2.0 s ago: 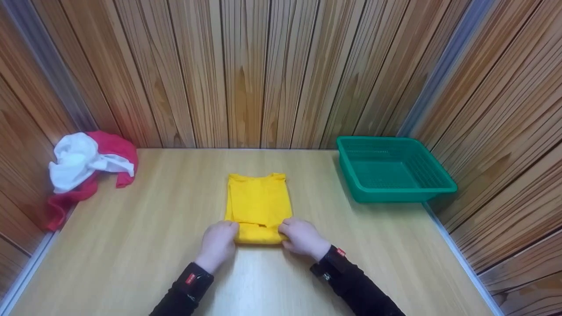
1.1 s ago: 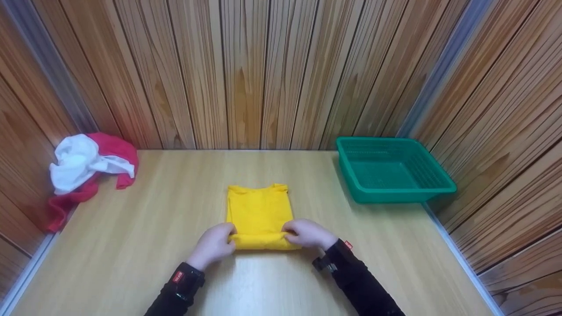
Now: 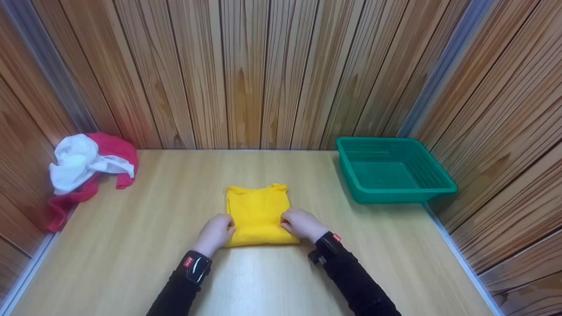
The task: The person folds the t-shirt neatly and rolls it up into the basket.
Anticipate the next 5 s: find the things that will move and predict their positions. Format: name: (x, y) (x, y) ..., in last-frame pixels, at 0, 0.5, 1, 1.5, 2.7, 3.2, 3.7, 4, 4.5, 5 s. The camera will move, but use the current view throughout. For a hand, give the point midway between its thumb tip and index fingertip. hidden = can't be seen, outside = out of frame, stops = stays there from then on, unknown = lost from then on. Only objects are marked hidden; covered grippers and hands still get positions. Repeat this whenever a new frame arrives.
left hand: (238, 229) (238, 230) (238, 230) (238, 228) (233, 239) (235, 237) (236, 244) (238, 241) (240, 231) (240, 226)
right hand: (286, 226) (286, 226) (286, 225) (285, 224) (287, 238) (288, 236) (288, 241) (288, 240) (286, 232) (287, 226)

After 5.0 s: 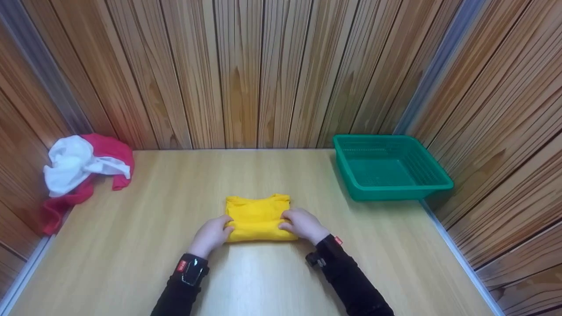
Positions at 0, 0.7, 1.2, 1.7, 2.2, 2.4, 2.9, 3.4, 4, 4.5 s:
yellow t-shirt: (258, 219) (259, 220) (258, 219) (258, 218) (258, 217) (258, 218) (258, 228) (259, 237) stops
left hand: (237, 226) (236, 225) (237, 228) (238, 230) (236, 229) (237, 232) (238, 239) (240, 239) (237, 235) (235, 231)
right hand: (285, 225) (284, 222) (283, 226) (283, 231) (284, 228) (285, 230) (285, 237) (285, 238) (287, 233) (287, 226)

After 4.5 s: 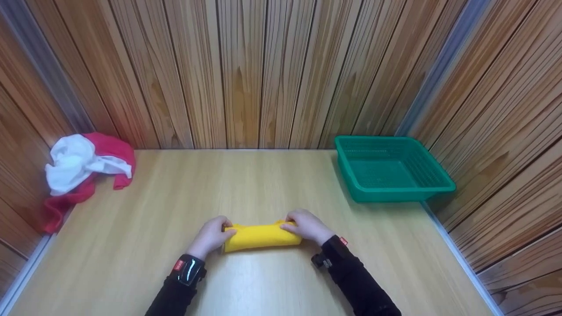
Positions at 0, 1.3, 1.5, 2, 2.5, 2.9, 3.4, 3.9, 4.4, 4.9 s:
left hand: (237, 231) (241, 242) (239, 244) (238, 238) (239, 236) (242, 230) stops
right hand: (288, 227) (285, 233) (286, 236) (287, 234) (285, 229) (284, 223) (284, 222) (274, 223) (266, 227) (268, 230)

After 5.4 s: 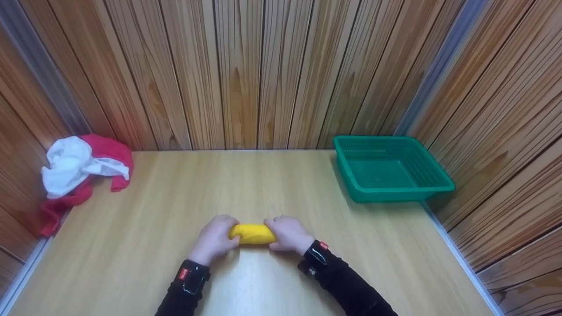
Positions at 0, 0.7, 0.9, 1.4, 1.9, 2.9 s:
yellow t-shirt: (261, 234) (304, 227) (319, 216) (358, 174) (370, 153) (363, 151)
left hand: (243, 234) (223, 231) (221, 232) (220, 238) stops
right hand: (274, 237) (314, 231) (329, 220) (367, 179) (379, 160) (372, 157)

